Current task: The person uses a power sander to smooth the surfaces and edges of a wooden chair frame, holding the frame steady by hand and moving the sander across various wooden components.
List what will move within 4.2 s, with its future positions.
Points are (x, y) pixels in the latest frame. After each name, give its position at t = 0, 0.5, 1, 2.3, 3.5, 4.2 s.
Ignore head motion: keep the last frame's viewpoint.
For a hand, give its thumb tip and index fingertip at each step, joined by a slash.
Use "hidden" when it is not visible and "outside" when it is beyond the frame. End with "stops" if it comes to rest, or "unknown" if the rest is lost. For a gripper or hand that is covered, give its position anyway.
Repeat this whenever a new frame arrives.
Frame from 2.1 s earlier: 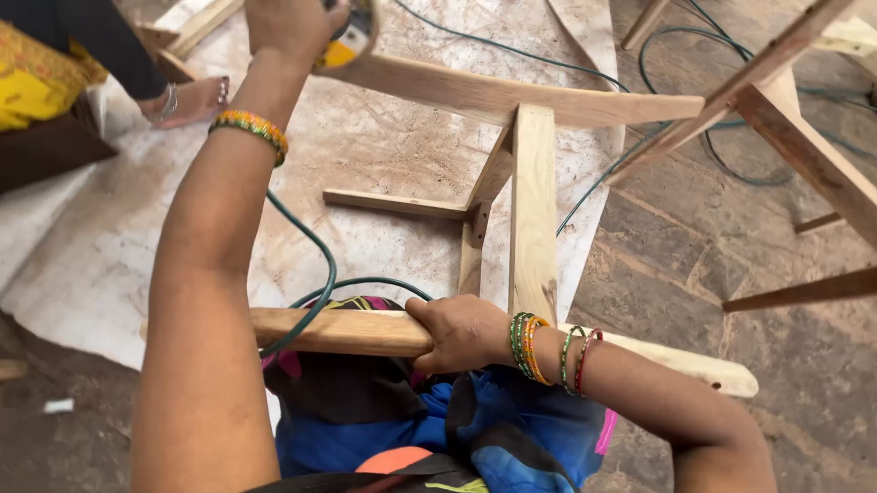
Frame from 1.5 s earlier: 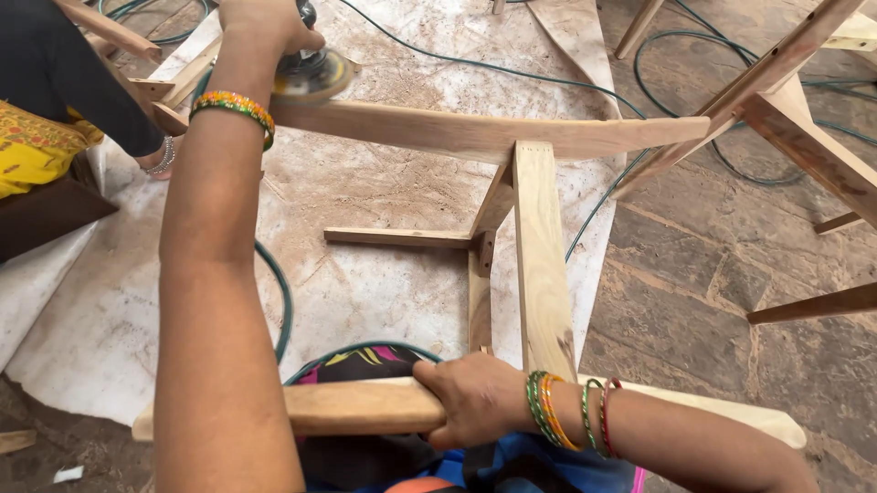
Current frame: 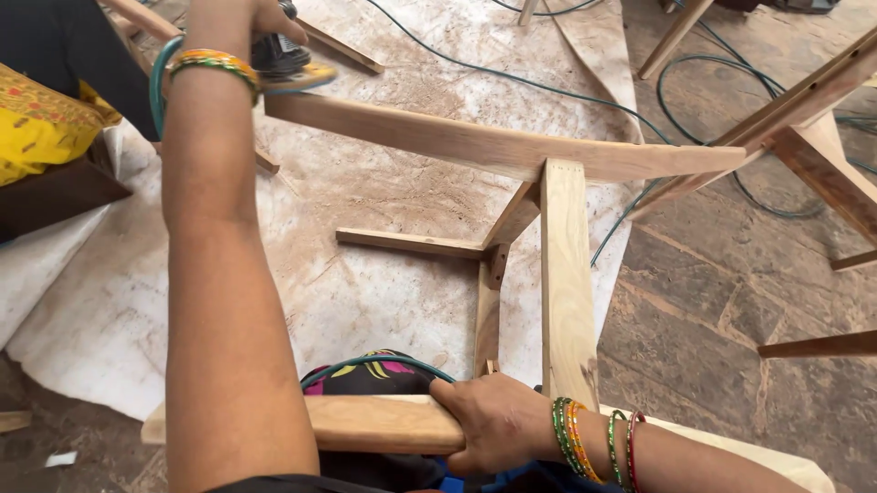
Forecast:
yellow and black power sander: (285, 58) (354, 76) (287, 66) (335, 63) (307, 79) (341, 89)
left hand: (304, 42)/(265, 37) (364, 62)/(345, 17) (292, 57)/(263, 24) (333, 53)/(302, 38) (311, 76)/(274, 48) (351, 91)/(320, 49)

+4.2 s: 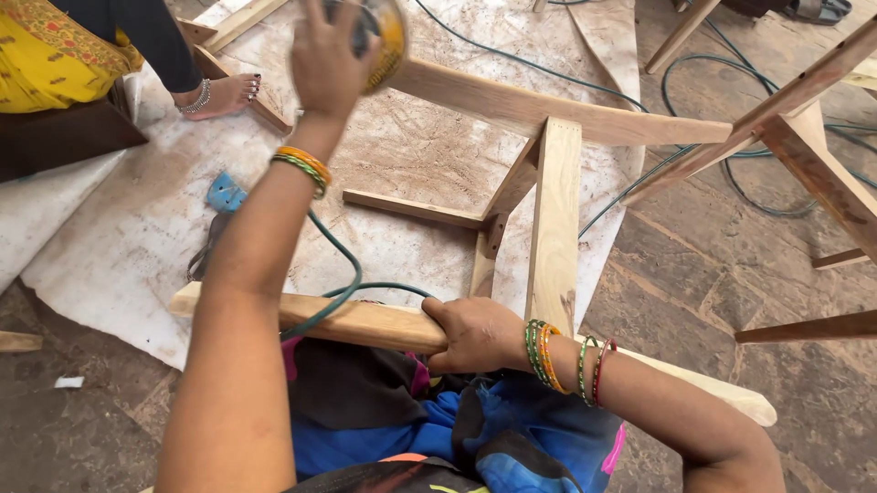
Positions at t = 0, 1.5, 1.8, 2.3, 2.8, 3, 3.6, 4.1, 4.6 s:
yellow and black power sander: (367, 38) (485, 71) (459, 36) (468, 68) (467, 63) (466, 65) (470, 70) (468, 64) (464, 62)
wooden chair frame: (555, 227) (546, 212) (511, 198) stops
left hand: (375, 42)/outside (503, 100)/(506, 56) (469, 79)/(460, 42) (462, 101)/(454, 75) (451, 82)/(457, 73) (458, 89)/(454, 75) (467, 92)/(454, 75) (472, 99)/(453, 74) (469, 95)/(449, 69)
right hand: (432, 367)/(436, 323) (420, 339)/(432, 299) (389, 109)/(414, 39) (400, 76)/(417, 25) (399, 90)/(411, 39) (398, 90)/(411, 37) (401, 86)/(416, 33) (400, 88)/(415, 32) (398, 83)/(409, 30)

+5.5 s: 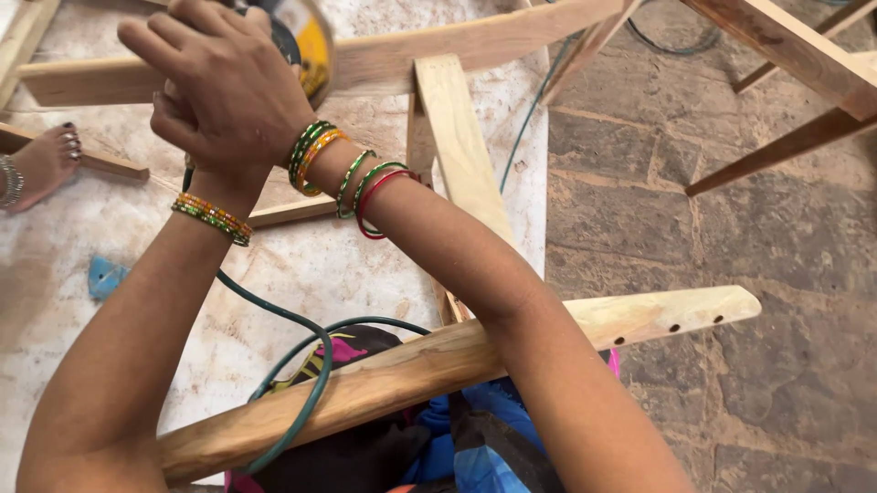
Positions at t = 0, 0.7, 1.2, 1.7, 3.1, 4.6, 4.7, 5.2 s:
yellow and black power sander: (274, 44) (227, 69) (179, 76) (52, 69) (147, 43) (71, 55) (114, 66) (316, 41)
wooden chair frame: (469, 194) (469, 194) (469, 194) (469, 194) (469, 194) (469, 194) (469, 194) (490, 214)
left hand: (255, 73)/(249, 66) (201, 85)/(200, 70) (184, 95)/(186, 78) (150, 109)/(156, 86) (68, 88)/(104, 44) (18, 121)/(40, 66) (74, 110)/(81, 53) (352, 67)/(327, 12)
right hand: (161, 106)/(130, 34) (135, 121)/(75, 55) (76, 134)/(20, 77) outside (22, 114)/outside outside (13, 142)/outside (395, 448)/(365, 379)

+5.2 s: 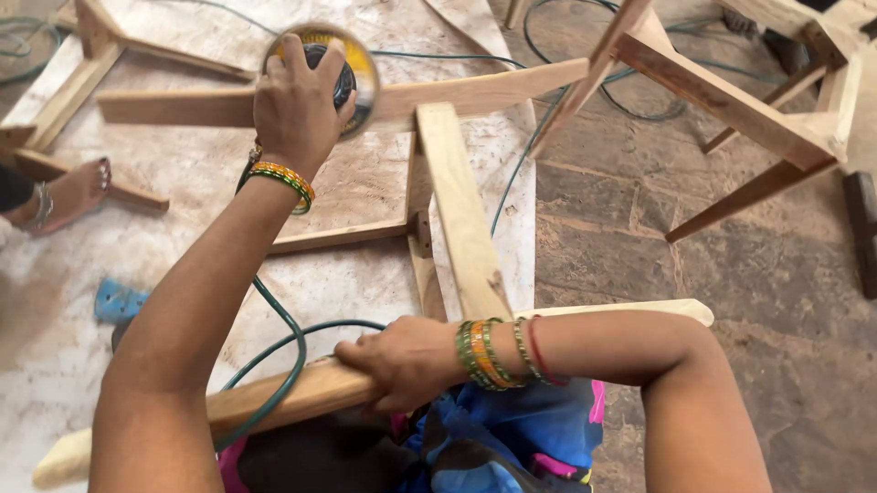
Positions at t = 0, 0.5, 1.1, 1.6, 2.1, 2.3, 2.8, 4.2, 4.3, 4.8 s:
yellow and black power sander: (323, 77) (364, 71) (338, 75) (327, 74) (319, 70) (314, 64) (370, 68) (370, 69) (360, 69) (354, 67)
wooden chair frame: (463, 219) (439, 223) (447, 226) (446, 225) (449, 227) (446, 228) (449, 227) (442, 223) (443, 226) (448, 230)
left hand: (351, 98)/(333, 54) (376, 64)/outside (360, 83)/(327, 23) (349, 66)/(325, 18) (342, 59)/(322, 22) (335, 59)/(308, 21) (398, 67)/(382, 36) (385, 66)/(366, 22) (384, 61)/(363, 24) (381, 70)/(365, 41)
right hand: (370, 423)/(347, 363) (356, 415)/(339, 378) (361, 421)/(340, 377) (368, 420)/(358, 375) (369, 420)/(357, 376) (371, 427)/(357, 384) (370, 420)/(350, 373) (368, 412)/(354, 377) (370, 415)/(356, 375) (359, 388)/(354, 378)

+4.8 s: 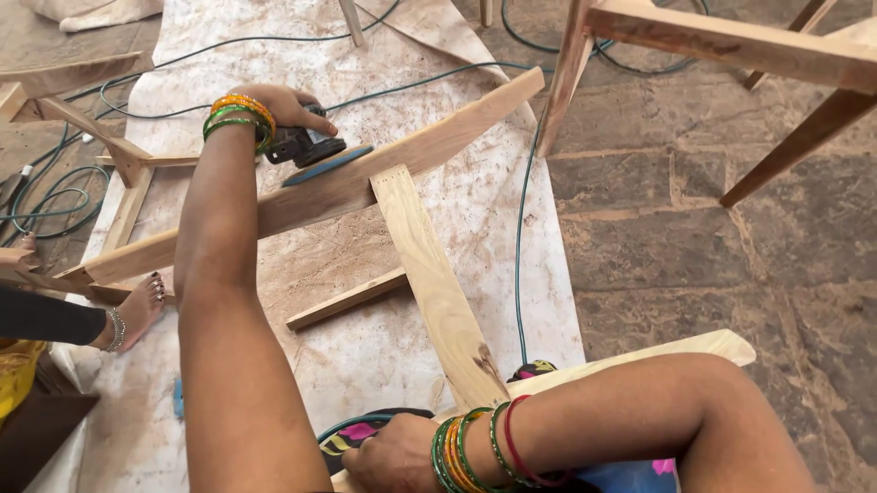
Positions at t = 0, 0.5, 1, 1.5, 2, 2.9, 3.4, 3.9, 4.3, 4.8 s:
yellow and black power sander: (310, 142) (246, 130) (228, 162) (270, 157) (266, 158) (215, 203) (216, 180) (212, 186) (188, 231) (182, 204)
left hand: (332, 139)/(315, 110) (263, 123)/(251, 112) (233, 155)/(198, 118) (288, 151)/(266, 117) (288, 148)/(279, 124) (233, 209)/(193, 174) (235, 170)/(220, 146) (230, 175)/(203, 140) (213, 237)/(171, 202) (187, 190)/(154, 157)
right hand: (373, 484)/(372, 467) (375, 475)/(369, 456) outside/(368, 461) outside/(371, 459) outside/(376, 454) outside/(364, 463) outside/(376, 456) outside/(375, 459) outside/(374, 470) outside/(376, 459)

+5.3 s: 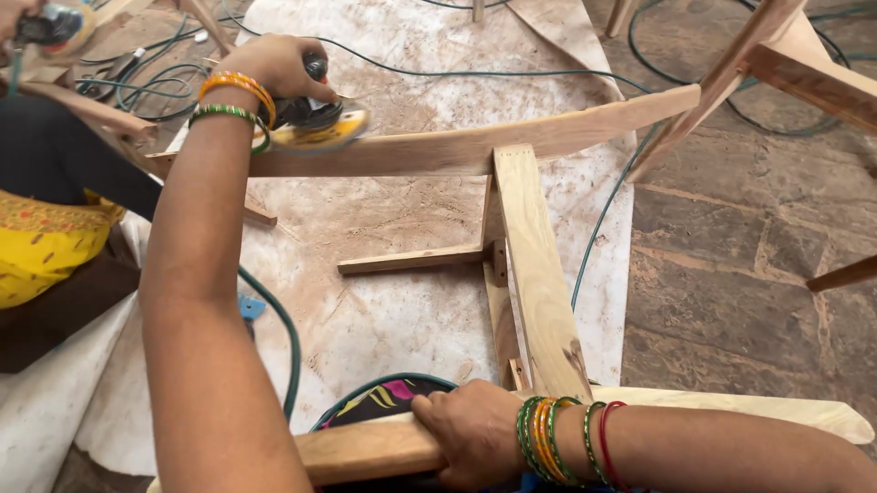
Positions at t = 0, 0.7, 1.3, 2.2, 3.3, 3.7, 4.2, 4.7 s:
yellow and black power sander: (310, 112) (289, 156) (275, 115) (261, 136) (240, 144) (322, 124) (380, 147) (409, 135)
wooden chair frame: (537, 271) (539, 290) (536, 266) (537, 282) (537, 277) (540, 282) (539, 273) (544, 273)
left hand: (331, 103)/(316, 67) (300, 159)/(272, 119) (287, 103)/(265, 62) (267, 130)/(237, 90) (251, 143)/(214, 107) (336, 129)/(303, 91) (398, 157)/(374, 122) (432, 145)/(415, 117)

